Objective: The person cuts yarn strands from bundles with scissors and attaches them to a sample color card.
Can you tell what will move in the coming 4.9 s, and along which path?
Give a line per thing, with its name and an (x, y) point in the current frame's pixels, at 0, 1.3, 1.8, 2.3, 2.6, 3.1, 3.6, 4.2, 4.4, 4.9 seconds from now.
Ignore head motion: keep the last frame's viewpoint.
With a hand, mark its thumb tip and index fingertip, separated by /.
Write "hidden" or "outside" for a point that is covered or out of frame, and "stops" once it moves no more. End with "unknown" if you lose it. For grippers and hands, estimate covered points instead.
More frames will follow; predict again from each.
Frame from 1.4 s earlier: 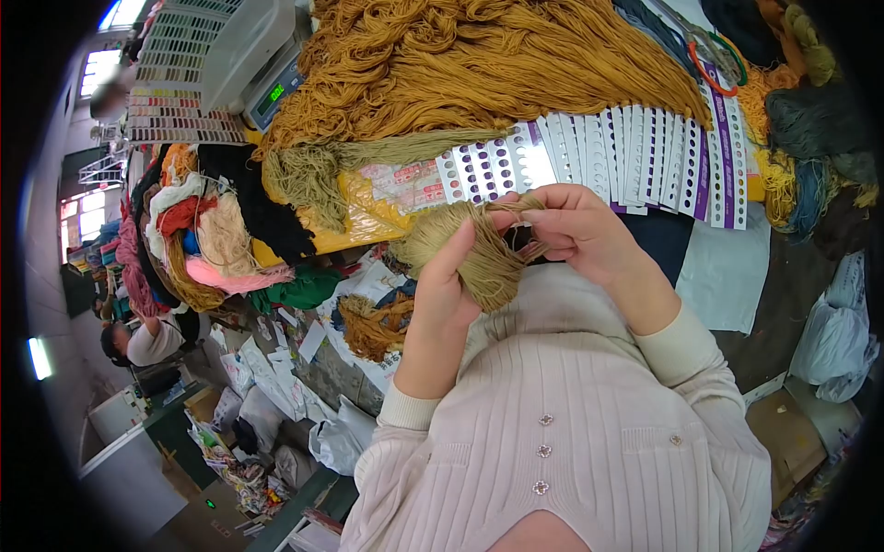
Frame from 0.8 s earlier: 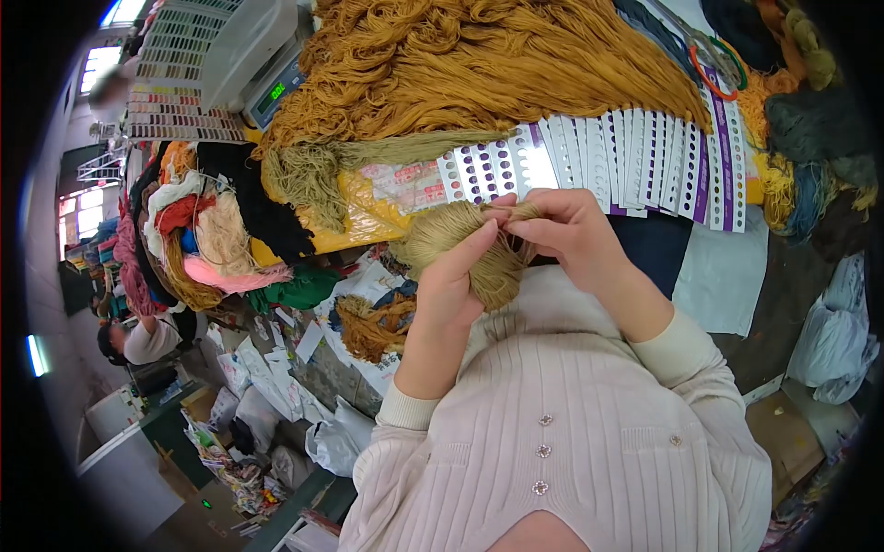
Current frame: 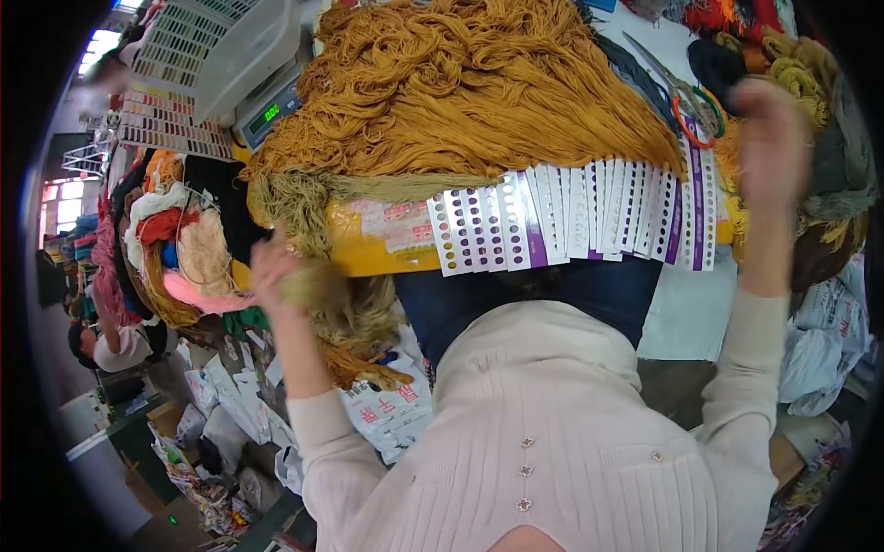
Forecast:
olive-green yarn skein: (331, 297) (462, 203) (480, 203) (490, 210) (378, 215) (456, 202) (348, 227) (340, 269) (437, 234) (437, 277)
thin bunch of olive yarn strands: hidden (647, 135) (634, 148) (615, 154) (439, 174) (415, 175) (415, 183) (379, 148) stops
left hand: (262, 248)/(273, 228) (500, 173)/(500, 181) (511, 180)/(523, 175) (523, 177)/(528, 182) (341, 145)/(348, 151) (510, 188)/(510, 190) (326, 166)/(334, 161) (300, 224)/(316, 220) (428, 186)/(468, 173) (451, 253)/(491, 221)
right hand: (776, 112)/(760, 98) (541, 195)/(543, 174) (551, 183)/(551, 172) (536, 182)/(531, 176) (540, 184)/(539, 182) (543, 172)/(535, 169) (522, 195)/(522, 164) (520, 195)/(521, 163) (527, 195)/(535, 173) (503, 248)/(494, 252)

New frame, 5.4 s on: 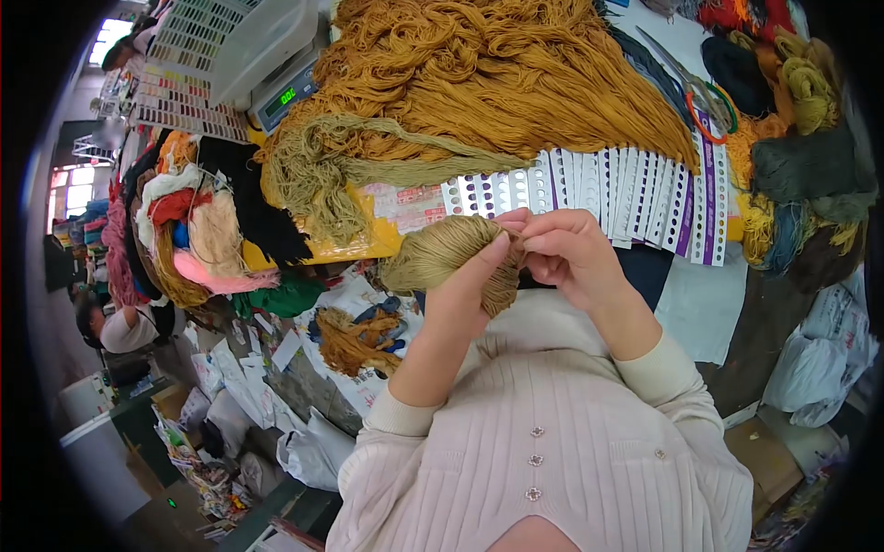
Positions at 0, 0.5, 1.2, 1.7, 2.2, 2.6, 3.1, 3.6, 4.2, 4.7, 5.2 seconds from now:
olive-green yarn skein: (453, 259) (446, 267) (452, 308) (472, 278) (473, 270) stops
left hand: (498, 238)/(516, 216) (480, 239)/(512, 224) (496, 282)/(529, 260) (510, 260)/(535, 244) (478, 237)/(532, 224) (500, 247)/(530, 230) (472, 236)/(520, 224) (502, 248)/(524, 234) (510, 254)/(525, 240) (500, 249)/(519, 238) (497, 246)/(526, 237)
right hand: (534, 242)/(520, 239) (525, 255)/(516, 258) (540, 282)/(525, 286) (535, 275)/(521, 274) (534, 256)/(526, 256) (542, 256)/(533, 255) (547, 250)/(533, 249) (539, 256)/(534, 256) (548, 251)/(536, 251) (533, 262)/(518, 257) (533, 257)/(524, 254)

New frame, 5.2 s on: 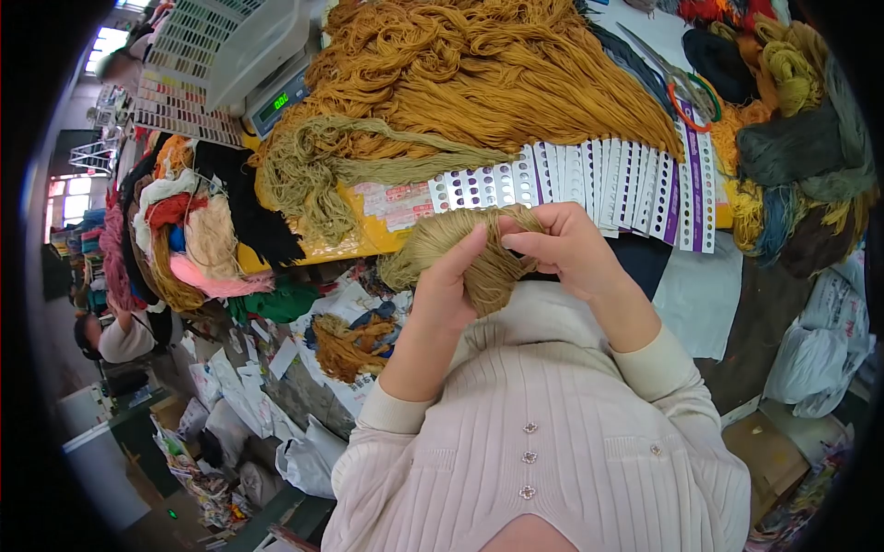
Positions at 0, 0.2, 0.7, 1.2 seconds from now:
olive-green yarn skein: (459, 251) (459, 254) (452, 263) (344, 282)
thin bunch of olive yarn strands: hidden hidden (513, 250) (607, 174)
left hand: (477, 229)/(505, 220) (488, 230)/(508, 220) (469, 223)/(488, 228) (260, 280)/(260, 277)
right hand: (513, 238)/(505, 237) (512, 237)/(502, 234) (535, 271)/(531, 275) (806, 136)/(803, 136)

